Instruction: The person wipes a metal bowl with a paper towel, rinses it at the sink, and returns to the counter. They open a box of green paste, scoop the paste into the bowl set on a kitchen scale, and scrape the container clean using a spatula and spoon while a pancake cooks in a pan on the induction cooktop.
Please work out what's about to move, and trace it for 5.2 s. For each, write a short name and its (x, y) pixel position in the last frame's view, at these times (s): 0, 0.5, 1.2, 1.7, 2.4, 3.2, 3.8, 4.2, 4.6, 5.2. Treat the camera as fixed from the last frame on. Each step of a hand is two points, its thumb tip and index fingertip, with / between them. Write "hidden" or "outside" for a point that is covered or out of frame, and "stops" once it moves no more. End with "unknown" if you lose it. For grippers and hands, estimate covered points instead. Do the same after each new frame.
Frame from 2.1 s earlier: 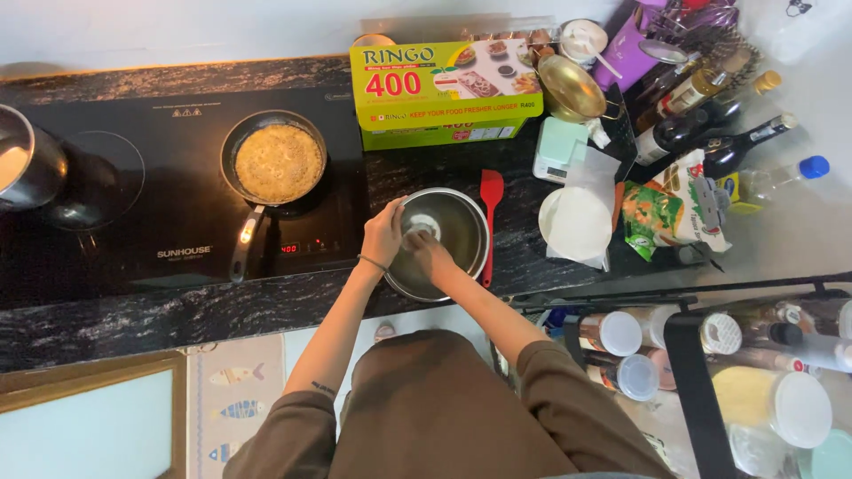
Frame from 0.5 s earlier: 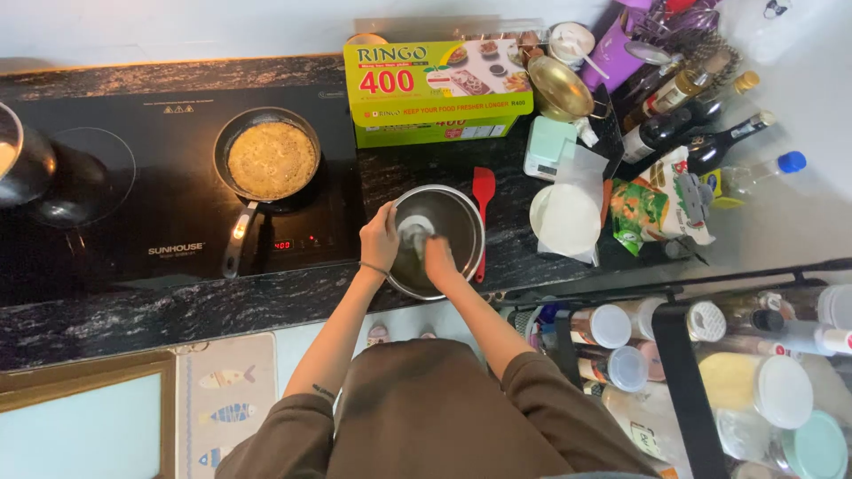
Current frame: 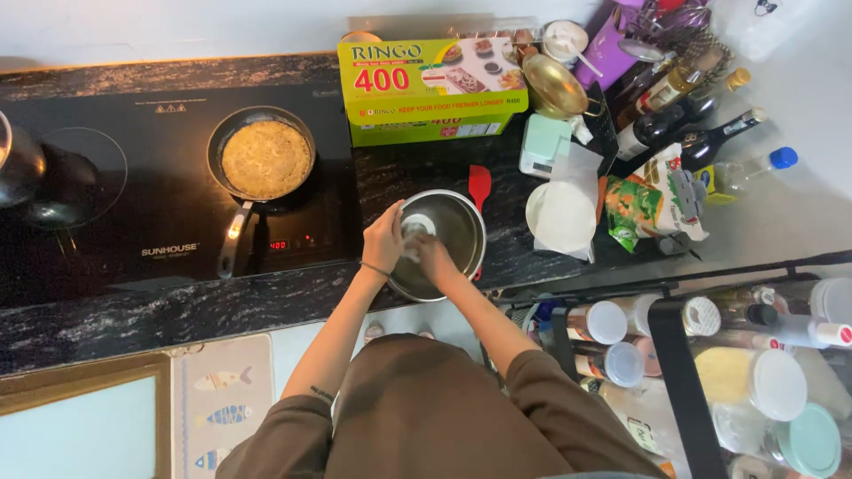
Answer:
crumpled paper towel: (411, 243) (428, 236) (417, 246) (419, 251) (408, 250) (424, 238) (413, 236) (405, 235) (416, 249) (411, 258)
right hand: (417, 253)/(406, 245) (428, 248)/(430, 231) (425, 243)/(423, 239) (426, 257)/(418, 246) (422, 264)/(407, 258) (437, 250)/(436, 248) (460, 277)/(462, 272) (407, 237)/(403, 228) (414, 263)/(411, 259) (416, 256)/(413, 252)

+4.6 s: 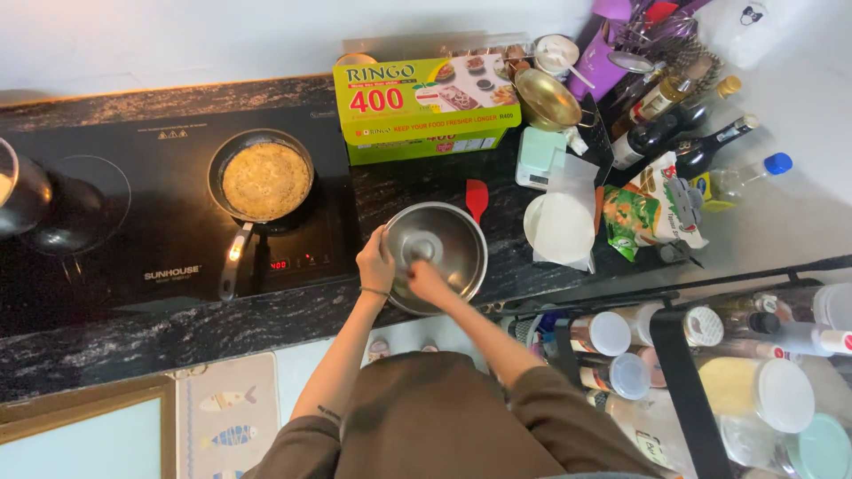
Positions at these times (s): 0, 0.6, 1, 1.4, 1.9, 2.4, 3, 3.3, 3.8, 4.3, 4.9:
steel mixing bowl: (433, 258) (432, 257) (433, 259) (435, 263) (435, 261) (435, 264) (428, 260) (390, 226) (386, 219) stops
crumpled paper towel: (414, 262) (409, 271) (413, 270) (412, 276) (416, 283) (420, 274) (427, 262) (431, 254) (449, 234) (338, 265) outside
left hand: (386, 233)/(386, 224) (386, 230)/(386, 225) (391, 227)/(390, 221) (392, 230)/(391, 224) (392, 229)/(392, 224) (394, 231)/(393, 226) (398, 236)/(396, 219) (338, 214)/(339, 212) (340, 249)/(323, 229) (243, 391)/(197, 369) outside
right hand: (413, 277)/(409, 272) (414, 269)/(411, 266) (415, 264)/(410, 258) (421, 256)/(421, 255) (426, 290)/(423, 284) (432, 264)/(436, 266) (450, 262)/(453, 261) (443, 261)/(431, 254) (456, 251)/(451, 227) (357, 275)/(341, 268) outside

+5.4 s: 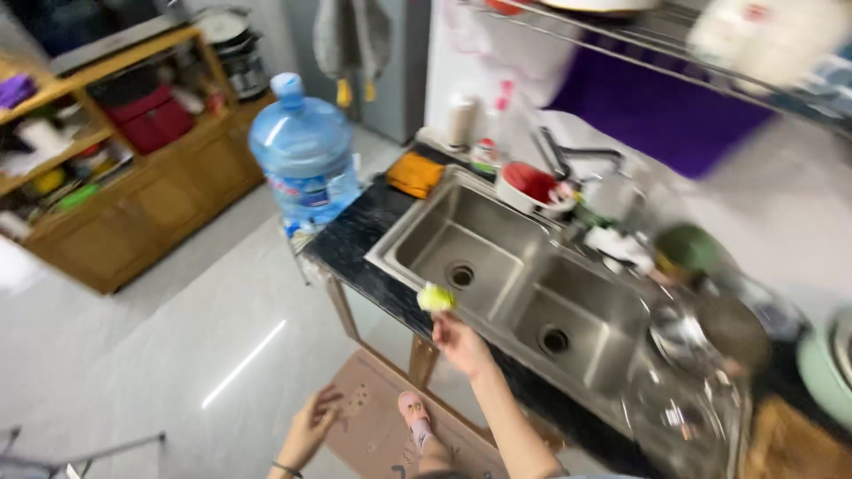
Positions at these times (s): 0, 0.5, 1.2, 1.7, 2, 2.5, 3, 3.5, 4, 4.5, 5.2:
crumpled paper towel: (435, 298) (369, 149) hidden hidden hidden hidden hidden hidden hidden hidden hidden
left hand: (336, 409)/(333, 385) (325, 346)/(307, 338) outside outside outside unknown
right hand: (445, 316)/(440, 311) (375, 155)/(376, 156) (241, 391)/(263, 403) outside outside outside unknown

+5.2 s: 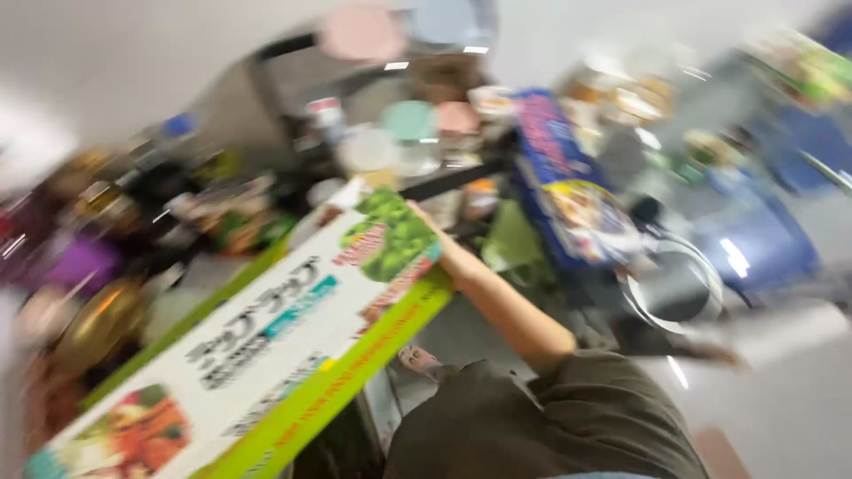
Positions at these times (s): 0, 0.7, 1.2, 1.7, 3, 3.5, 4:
lime green Ringo wrap box: (339, 373) (630, 235) (577, 167) (598, 124) (598, 124) hidden hidden
white and teal cling film box: (246, 339) (695, 209) (613, 127) (667, 60) hidden hidden hidden
left hand: (232, 439)/(251, 422) (615, 121)/(620, 141) (546, 78)/(530, 80) (564, 171)/(559, 155) (498, 313)/(489, 301) (410, 456)/(388, 454) outside

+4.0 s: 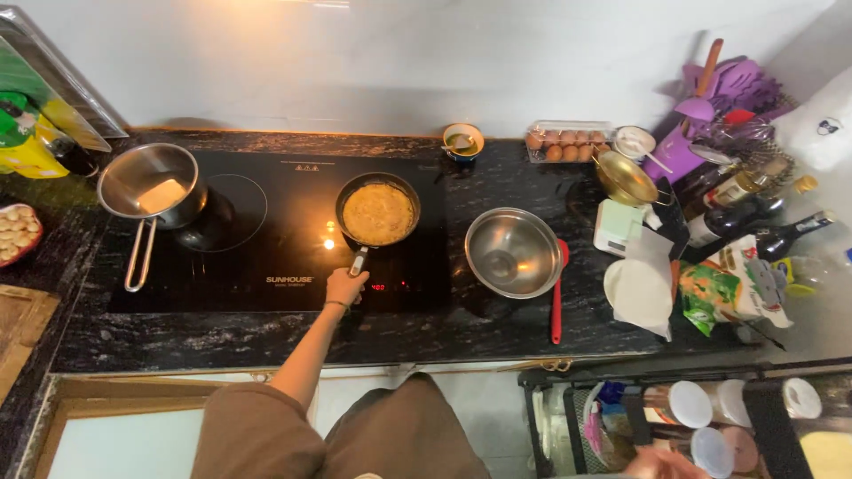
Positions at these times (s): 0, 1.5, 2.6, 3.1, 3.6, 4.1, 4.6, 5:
red silicone spatula: (558, 293) (558, 293) (558, 293) (556, 310) (582, 287) (580, 259) stops
mint green kitchen scale: (616, 228) (616, 228) (616, 228) (616, 228) (616, 228) (616, 228) (589, 223) (548, 210)
left hand: (367, 272)/(358, 278) (371, 280)/(363, 292) (400, 263)/(396, 247) outside unknown

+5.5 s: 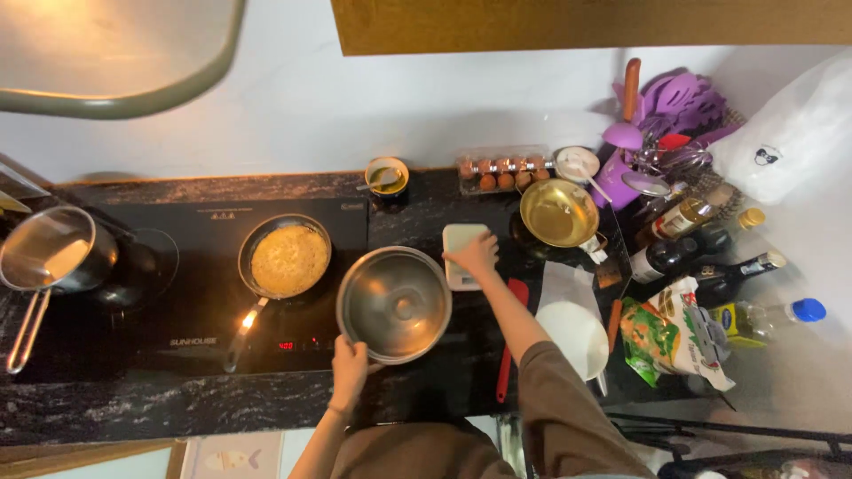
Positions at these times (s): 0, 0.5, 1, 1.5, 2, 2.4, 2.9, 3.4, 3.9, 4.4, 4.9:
steel mixing bowl: (394, 305) (406, 252) (448, 248) (445, 261) stops
mint green kitchen scale: (466, 255) (445, 287) (448, 297) (451, 296) (444, 298) (437, 315) stops
small bowl of green paste: (386, 177) (386, 177) (386, 177) (386, 177) (386, 177) (395, 184) (395, 194) (415, 185) (435, 230) stops
small metal spoon: (379, 181) (379, 181) (379, 181) (379, 181) (379, 181) (379, 181) (388, 197) (404, 185) (410, 195) (422, 215) (441, 207)
left hand: (363, 337)/(361, 332) (379, 286)/(377, 282) (421, 274)/(418, 272) (392, 265)/(382, 265) (383, 237)/(380, 238) (388, 206)/(386, 205) (385, 206)/(385, 198) (396, 201)/(406, 203) (424, 224)/(435, 224) (423, 214)/(436, 218) (429, 205)/(448, 205)
right hand: (440, 253)/(488, 226) (467, 270)/(479, 268) (469, 299)/(473, 294) (469, 298)/(477, 300) (458, 306)/(469, 310) (459, 317)/(456, 316) (466, 335)/(466, 326) (494, 282)/(496, 267) (405, 202)/(414, 195) (473, 241)/(474, 231) (482, 244)/(482, 233)

